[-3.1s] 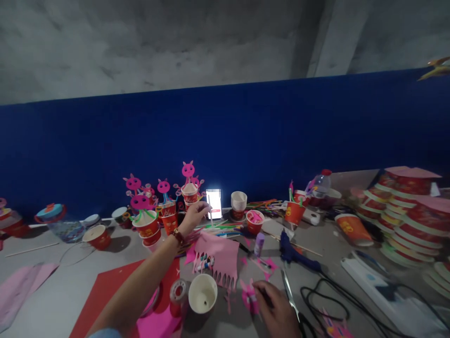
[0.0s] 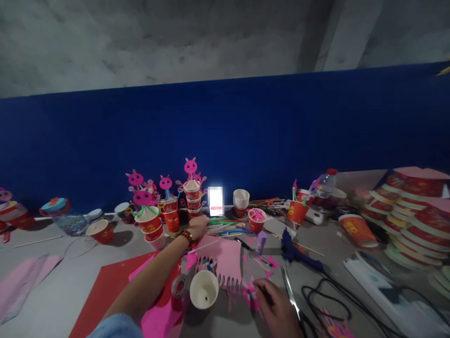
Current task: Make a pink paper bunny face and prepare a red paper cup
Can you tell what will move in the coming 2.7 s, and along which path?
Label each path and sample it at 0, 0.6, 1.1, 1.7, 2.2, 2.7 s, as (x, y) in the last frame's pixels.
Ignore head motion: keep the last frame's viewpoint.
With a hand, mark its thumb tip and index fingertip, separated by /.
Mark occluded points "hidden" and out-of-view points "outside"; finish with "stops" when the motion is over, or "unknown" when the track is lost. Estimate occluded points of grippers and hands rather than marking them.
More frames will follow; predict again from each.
white straw: hidden (213, 208) (214, 211) (204, 215) (170, 245) (173, 263)
right hand: (256, 287)/(253, 286) (255, 287)/(252, 286) (255, 287)/(252, 286) (256, 287)/(253, 287) (257, 287)/(254, 284) (212, 234)/(209, 235)

